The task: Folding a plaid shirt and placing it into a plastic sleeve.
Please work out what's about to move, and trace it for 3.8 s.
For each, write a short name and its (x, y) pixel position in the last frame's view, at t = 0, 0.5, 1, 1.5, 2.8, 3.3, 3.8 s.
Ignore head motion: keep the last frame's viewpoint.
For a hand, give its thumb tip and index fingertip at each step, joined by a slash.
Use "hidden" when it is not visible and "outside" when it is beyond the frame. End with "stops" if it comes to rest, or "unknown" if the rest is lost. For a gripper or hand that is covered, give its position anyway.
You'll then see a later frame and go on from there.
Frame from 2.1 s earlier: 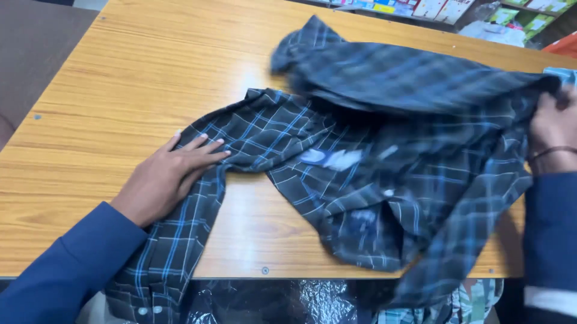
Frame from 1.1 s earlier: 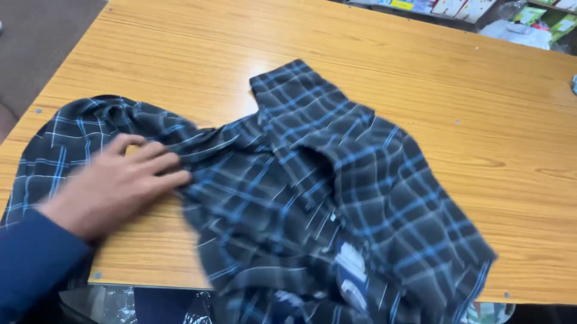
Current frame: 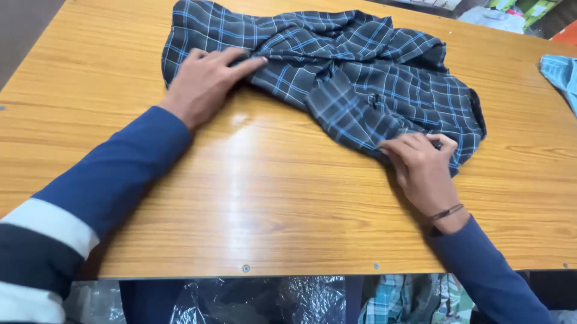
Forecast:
black and blue plaid shirt: (338, 76) (316, 112) (335, 129) (327, 161) (245, 132) (253, 127) (264, 130)
left hand: (243, 94)/(264, 68) (163, 98)/(162, 49) outside (183, 173)/(198, 154) (167, 210)/(153, 177) (46, 125)/(63, 128) (191, 90)/(186, 62)
right hand: (388, 160)/(393, 135) (450, 262)/(439, 245) (320, 73)/(312, 34) (359, 165)/(343, 174) (339, 149)/(329, 110) (368, 129)/(372, 102) (346, 109)/(345, 81)

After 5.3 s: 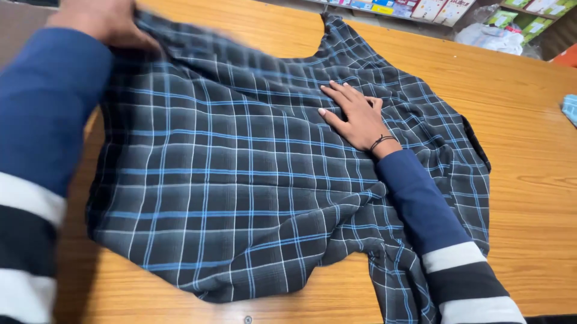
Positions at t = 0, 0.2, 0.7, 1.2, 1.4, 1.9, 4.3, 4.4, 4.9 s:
black and blue plaid shirt: (288, 162) (293, 161) (297, 139) (293, 143) (285, 144) (294, 148) (251, 182) (250, 183) (258, 164)
left hand: (168, 70)/(149, 43) (185, 49)/(184, 30) (195, 230)/(206, 215) (186, 239)/(171, 212) (162, 217)/(164, 206) (106, 226)/(107, 197) outside/(69, 306) (96, 283)/(96, 254) (244, 151)/(250, 118)
right hand: (324, 116)/(325, 89) (326, 114)/(329, 88) (332, 107)/(342, 87) (333, 107)/(342, 90) unknown

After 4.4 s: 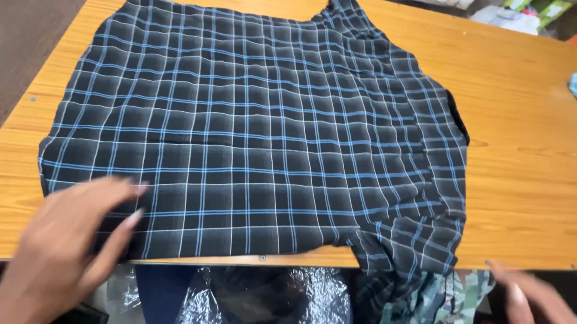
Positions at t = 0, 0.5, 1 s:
left hand: (131, 213)/(130, 187) (259, 111)/(264, 81) (217, 39)/(204, 28)
right hand: (509, 272)/(498, 253) (333, 123)/(334, 89) (363, 76)/(380, 76)

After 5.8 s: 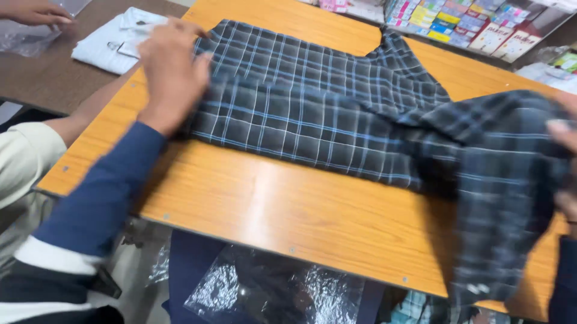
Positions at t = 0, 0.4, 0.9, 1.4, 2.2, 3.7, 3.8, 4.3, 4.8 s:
black and blue plaid shirt: (334, 112) (313, 108) (324, 104) (329, 110) (330, 120) (324, 118) (327, 116) (328, 112) (318, 162)
left hand: (219, 54)/(213, 49) (431, 219)/(406, 194) (397, 177)/(393, 162) (301, 52)/(298, 62) (201, 113)/(199, 92) (178, 100)/(168, 82) (188, 94)/(176, 85) (231, 130)/(236, 99) (208, 182)/(224, 137)

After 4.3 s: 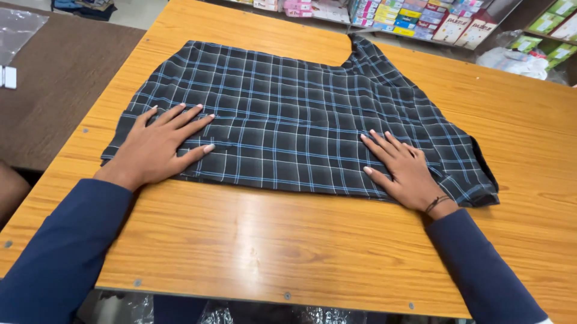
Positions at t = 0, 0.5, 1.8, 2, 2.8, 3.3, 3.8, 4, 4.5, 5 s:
black and blue plaid shirt: (302, 126) (298, 176) (306, 175) (305, 175) (309, 176) (307, 175) (306, 169) (300, 191) (299, 198) (296, 202)
left hand: (207, 154)/(209, 121) (189, 210)/(201, 161) (184, 74)/(184, 50) (180, 72)/(180, 53) (178, 68)/(175, 54) (174, 59)/(175, 52) (143, 77)/(149, 69) (125, 121)/(131, 113) (115, 182)/(124, 169) (261, 183)/(264, 169)
right hand: (367, 176)/(363, 142) (394, 244)/(386, 196) (409, 125)/(411, 112) (418, 117)/(420, 106) (420, 115)/(429, 111) (438, 108)/(448, 111) (476, 133)/(481, 130) (487, 176)/(494, 175) (485, 219)/(492, 217) (415, 158)/(426, 146)

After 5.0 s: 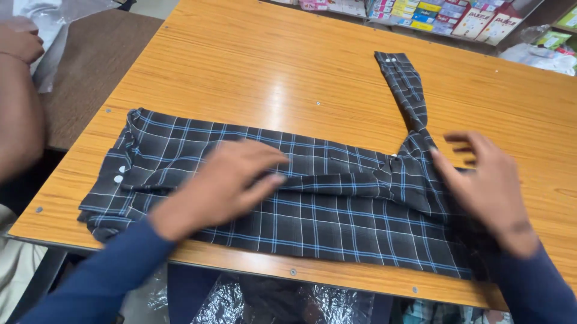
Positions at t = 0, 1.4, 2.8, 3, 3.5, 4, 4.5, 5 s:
black and blue plaid shirt: (307, 198) (309, 191) (301, 189) (301, 188) (293, 181) (301, 192) (332, 151) (335, 149)
left hand: (269, 177)/(273, 162) (306, 102)/(295, 112) (201, 117)/(194, 115) (197, 129)/(188, 122) (149, 120)/(136, 113) (156, 130)/(147, 110) (234, 209)/(230, 187) (306, 153)/(317, 140)
right hand: (438, 152)/(451, 139) (447, 218)/(453, 194) (443, 146)/(440, 152) (403, 147)/(410, 137) (415, 155)/(424, 147) (381, 222)/(382, 181) (408, 95)/(388, 76) (358, 164)/(350, 136)

